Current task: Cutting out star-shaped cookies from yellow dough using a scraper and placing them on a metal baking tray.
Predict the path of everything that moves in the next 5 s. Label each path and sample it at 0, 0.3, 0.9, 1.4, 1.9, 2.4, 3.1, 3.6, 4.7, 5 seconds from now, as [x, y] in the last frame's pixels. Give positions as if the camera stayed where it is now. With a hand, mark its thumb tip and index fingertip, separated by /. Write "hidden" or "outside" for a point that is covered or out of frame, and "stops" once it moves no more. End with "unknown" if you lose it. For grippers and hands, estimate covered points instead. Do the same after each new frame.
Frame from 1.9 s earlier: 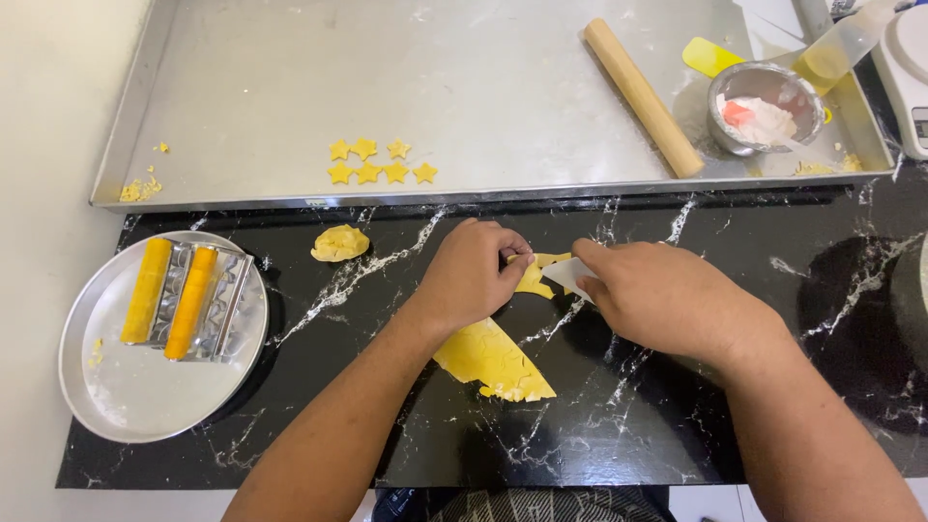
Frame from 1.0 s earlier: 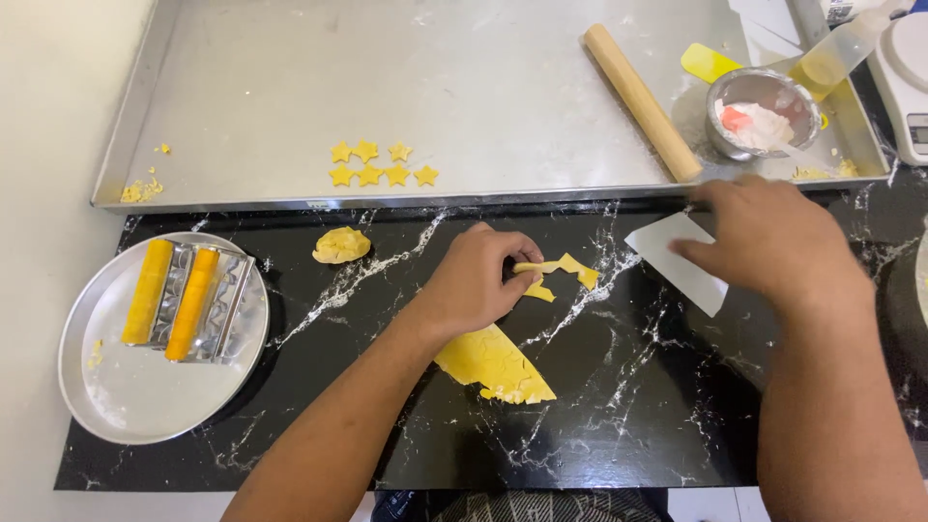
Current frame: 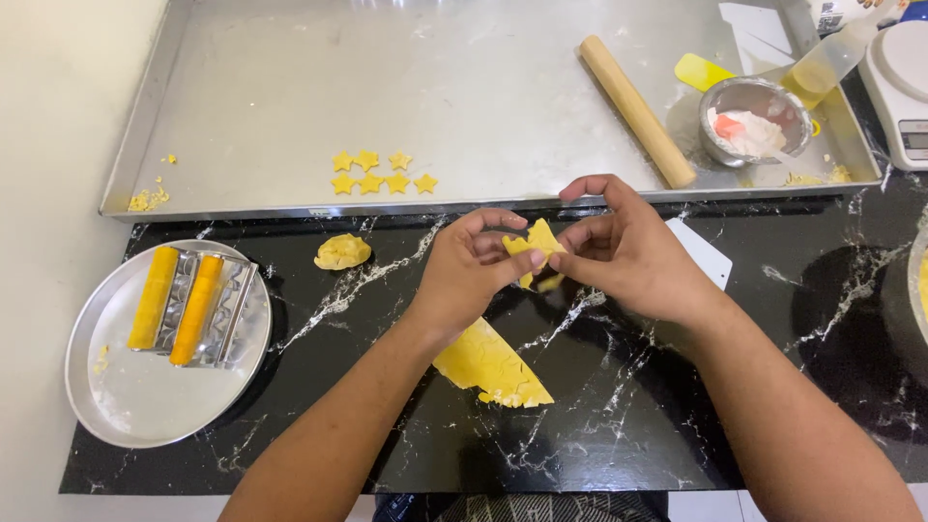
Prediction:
left hand: [534, 253]/[524, 226] [536, 256]/[526, 229] [546, 276]/[537, 241] [549, 274]/[531, 229] [541, 281]/[528, 224] [539, 265]/[519, 221] [529, 249]/[507, 210] [534, 268]/[517, 218] [530, 273]/[510, 202] [535, 262]/[510, 201]
right hand: [557, 263]/[562, 206] [549, 269]/[553, 197] [562, 283]/[553, 200] [563, 283]/[554, 202] [565, 273]/[557, 269] [564, 260]/[561, 259] [565, 235]/[547, 238] [560, 263]/[553, 256] stops

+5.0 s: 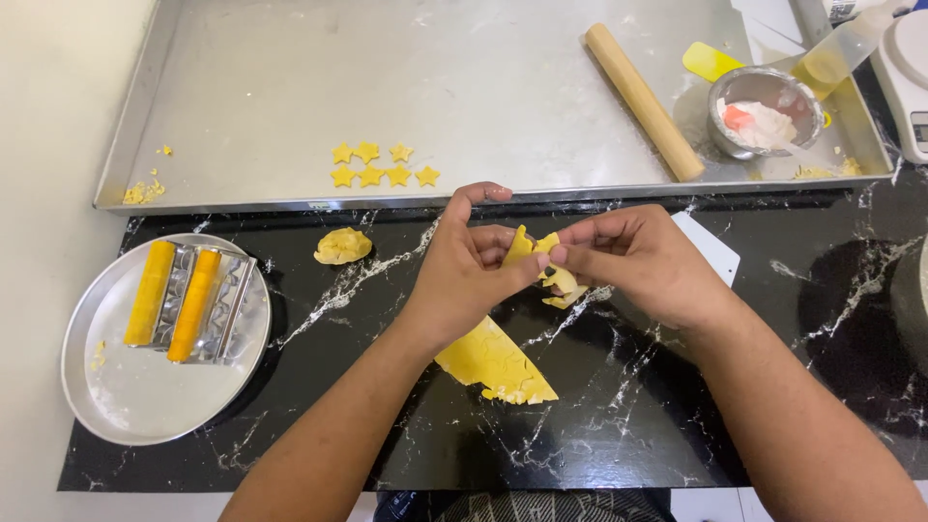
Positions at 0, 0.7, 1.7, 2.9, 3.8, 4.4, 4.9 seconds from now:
yellow dough piece with star cutout: [532, 249] [530, 265] [533, 251] [534, 238] [541, 232] [542, 228] [545, 235]
left hand: [536, 259]/[510, 197] [539, 284]/[523, 216] [537, 262]/[516, 207] [510, 235]/[507, 205] [538, 255]/[530, 211] [529, 249]/[521, 235] [532, 259]/[529, 241]
right hand: [559, 257]/[548, 254] [568, 277]/[560, 275] [556, 261]/[549, 253] [546, 249]/[545, 232] [562, 241]/[549, 236] [562, 240]/[555, 229] [561, 248]/[560, 234]

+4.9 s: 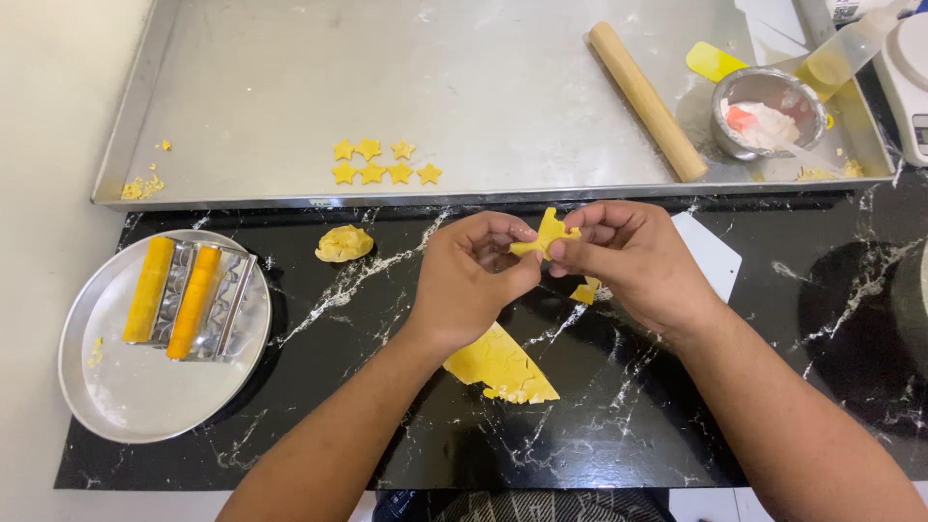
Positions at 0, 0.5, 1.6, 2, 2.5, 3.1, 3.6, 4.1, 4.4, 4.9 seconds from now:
yellow dough piece with star cutout: [548, 235] [546, 233] [556, 243] [553, 249] [553, 249] [552, 242] [561, 246] [562, 243] [574, 245] [557, 237]
right hand: [564, 248]/[563, 234] [564, 244]/[557, 232] [566, 259]/[554, 251] [559, 263]/[552, 240] [556, 268]/[547, 243] [561, 259]/[552, 232] [565, 266]/[553, 227] [562, 263]/[556, 213] [575, 268]/[570, 195] [572, 250]/[566, 198]

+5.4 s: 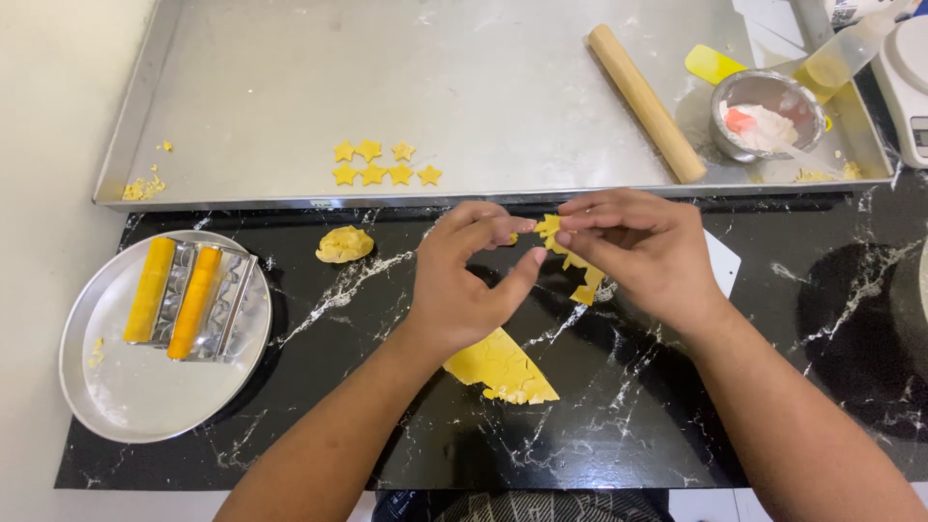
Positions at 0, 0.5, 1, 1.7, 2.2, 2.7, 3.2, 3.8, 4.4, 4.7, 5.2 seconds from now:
yellow dough piece with star cutout: [552, 231] [550, 225] [551, 236] [552, 236] [553, 238] [547, 237] [549, 233] [551, 241] [551, 249] [552, 255] [549, 267]
left hand: [532, 253]/[530, 224] [526, 241]/[514, 230] [523, 252]/[529, 228] [534, 257]/[533, 232] [534, 258]/[534, 241] [529, 255]/[528, 246] [530, 254]/[530, 231] [535, 261]/[532, 241] [523, 256]/[523, 234] [534, 269]/[540, 242] [538, 264]/[546, 244]
right hand: [568, 244]/[564, 231] [570, 250]/[560, 239] [572, 242]/[561, 206] [576, 239]/[563, 225] [580, 239]/[572, 217] [565, 252]/[557, 247] [575, 233]/[565, 245] [563, 246]/[550, 251] [565, 249]/[554, 253] [571, 257]/[551, 253] [561, 274]/[564, 191]

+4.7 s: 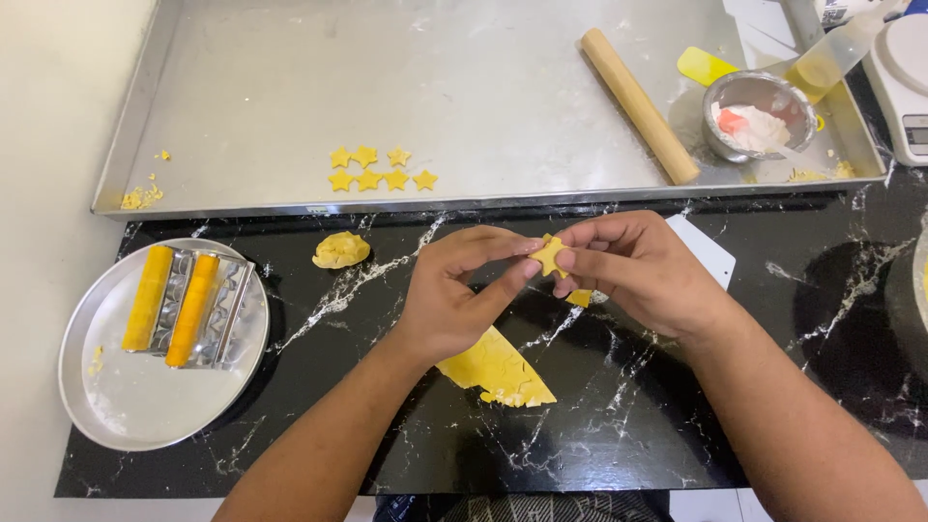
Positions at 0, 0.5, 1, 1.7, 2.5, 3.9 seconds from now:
left hand: [532, 271]/[537, 244] [536, 266]/[544, 246] [513, 242]/[525, 238] [528, 261]/[523, 241] [518, 249]/[529, 233] [532, 282]/[537, 266]
right hand: [568, 259]/[548, 255] [558, 276]/[561, 193] [556, 265]/[602, 208] [559, 273]/[601, 207] [552, 255]/[541, 245] [568, 264]/[553, 237]

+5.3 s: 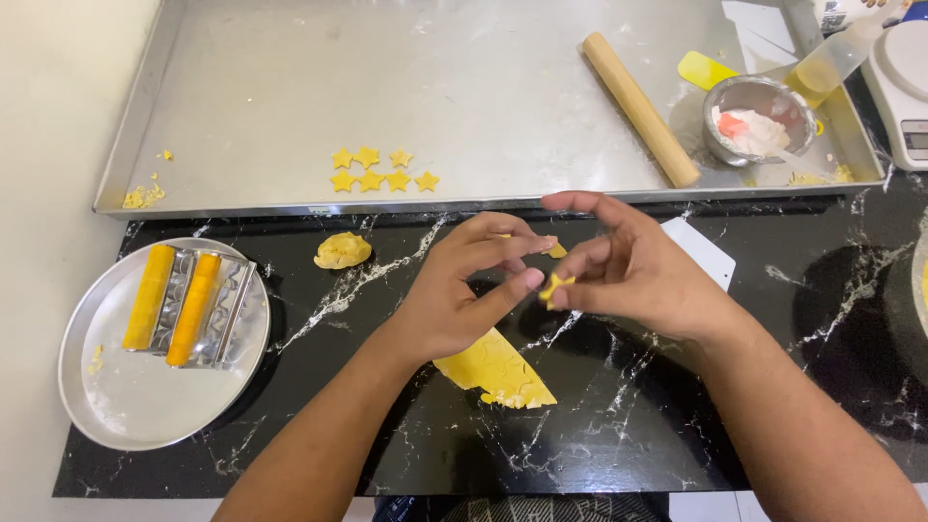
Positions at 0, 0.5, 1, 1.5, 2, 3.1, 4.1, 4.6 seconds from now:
yellow dough piece with star cutout: [557, 289] [557, 282] [558, 273] [554, 257] [545, 259] [538, 237] [541, 243] [544, 249]
left hand: [531, 276]/[546, 244] [541, 298]/[550, 273] [540, 293]/[548, 273] [539, 272]/[541, 262] [540, 273]/[543, 264] [514, 240]/[526, 248] [525, 264]/[525, 241] [525, 264]/[525, 230]
right hand: [565, 292]/[551, 204] [568, 293]/[551, 195] [570, 283]/[558, 193] [566, 275]/[569, 182] [567, 264]/[568, 196] [553, 249]/[542, 246] [562, 248]/[549, 251] [567, 254]/[554, 253]

